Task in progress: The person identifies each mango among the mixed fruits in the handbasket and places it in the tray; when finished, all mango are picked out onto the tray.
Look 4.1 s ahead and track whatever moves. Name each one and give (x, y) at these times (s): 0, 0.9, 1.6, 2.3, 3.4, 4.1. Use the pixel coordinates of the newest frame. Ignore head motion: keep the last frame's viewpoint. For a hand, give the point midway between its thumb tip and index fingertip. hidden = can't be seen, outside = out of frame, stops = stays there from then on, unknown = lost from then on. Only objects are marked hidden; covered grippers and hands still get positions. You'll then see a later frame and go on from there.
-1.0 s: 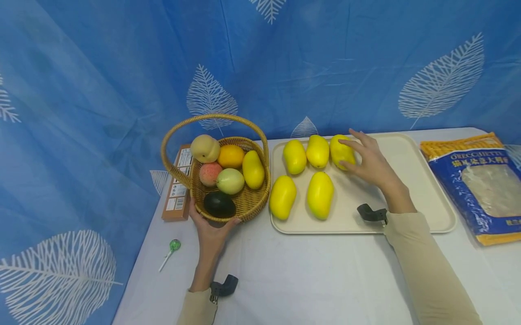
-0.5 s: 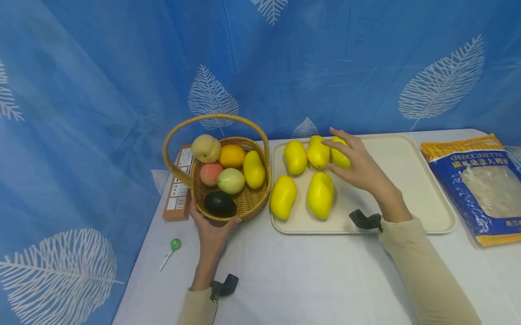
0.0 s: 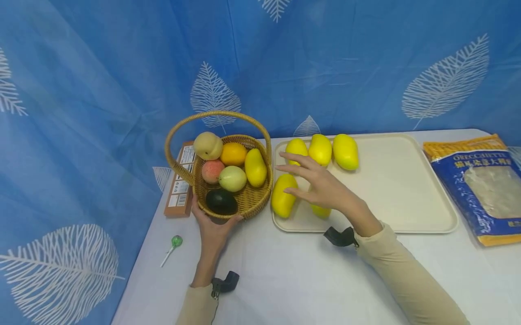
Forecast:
right hand: (283, 181) (244, 183) (236, 181) (237, 180) (241, 173) (262, 174)

